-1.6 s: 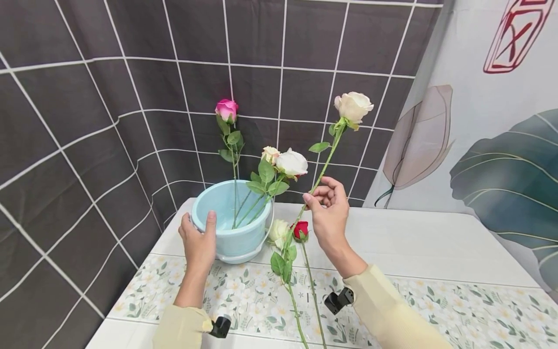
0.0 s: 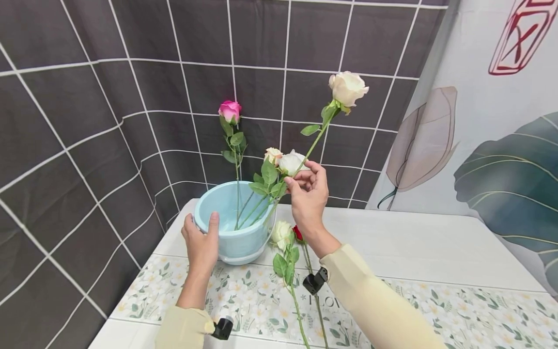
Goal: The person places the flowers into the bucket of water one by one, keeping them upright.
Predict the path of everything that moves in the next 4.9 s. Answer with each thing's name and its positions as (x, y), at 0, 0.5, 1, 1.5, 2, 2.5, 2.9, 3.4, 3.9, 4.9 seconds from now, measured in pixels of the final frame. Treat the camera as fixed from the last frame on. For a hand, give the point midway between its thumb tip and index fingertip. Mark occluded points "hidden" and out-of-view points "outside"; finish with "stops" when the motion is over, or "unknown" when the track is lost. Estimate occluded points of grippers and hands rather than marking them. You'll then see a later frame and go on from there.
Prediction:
pale peach rose: (346, 91) (334, 92) (328, 91) (314, 96) (300, 105) (280, 155) stops
right hand: (298, 170) (289, 171) (285, 171) (280, 176) (269, 186) (272, 197) (282, 203) (294, 217) (306, 233) (316, 268)

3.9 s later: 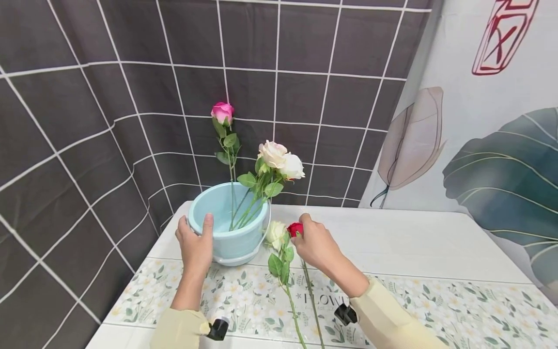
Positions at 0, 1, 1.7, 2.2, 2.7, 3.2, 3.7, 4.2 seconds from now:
red rose: (296, 230) (296, 230) (296, 230) (297, 231) (309, 231) (304, 229) (302, 224) (317, 206)
right hand: (299, 232) (310, 266) (313, 285) (314, 289) (318, 291) (321, 283) (316, 287) (321, 268)

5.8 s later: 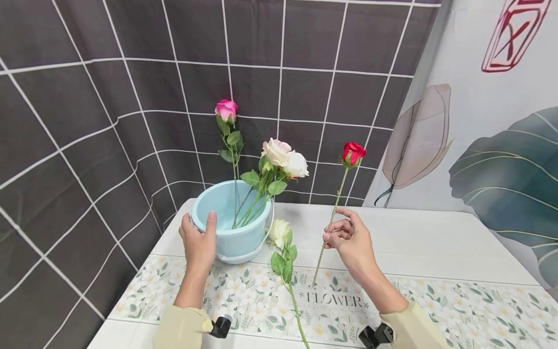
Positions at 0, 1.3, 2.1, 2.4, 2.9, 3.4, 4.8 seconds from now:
red rose: (352, 155) (354, 113) (350, 108) (346, 106) (340, 107) (331, 112) (280, 175)
right hand: (333, 223) (315, 181) (302, 173) (298, 171) (291, 170) (284, 173) (260, 201)

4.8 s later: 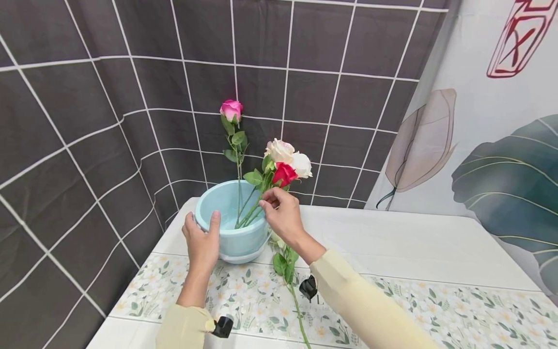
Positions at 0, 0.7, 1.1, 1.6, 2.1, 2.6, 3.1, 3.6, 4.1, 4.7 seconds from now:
red rose: (284, 175) (294, 184) stops
right hand: (264, 201) (268, 211) (277, 220) (291, 231) (302, 244) (309, 258) (310, 266) (306, 275) (303, 284) (297, 287)

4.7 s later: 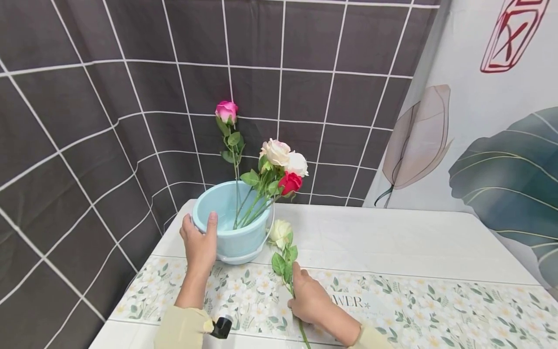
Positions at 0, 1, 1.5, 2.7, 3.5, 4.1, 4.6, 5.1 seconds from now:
pale yellow rose: (281, 234) (285, 232) (283, 232) (303, 204) (329, 171) (343, 156) (351, 144) (355, 131)
right hand: (296, 287) (306, 285) (302, 287) (310, 265) (323, 236) (324, 223) (324, 211) (320, 199)

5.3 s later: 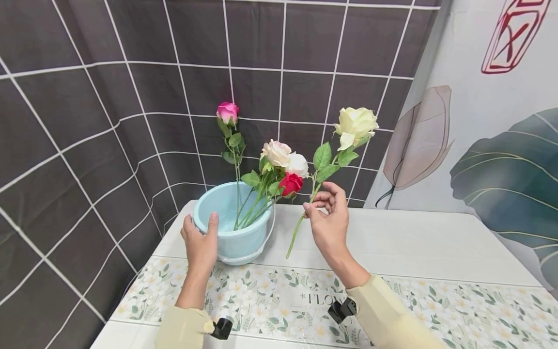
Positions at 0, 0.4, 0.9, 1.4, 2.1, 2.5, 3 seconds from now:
pale yellow rose: (356, 127) (352, 118) (345, 110) (344, 106) (336, 104) (319, 109) (289, 132)
right hand: (318, 195) (308, 186) (297, 178) (293, 173) (285, 170) (276, 176) (264, 189)

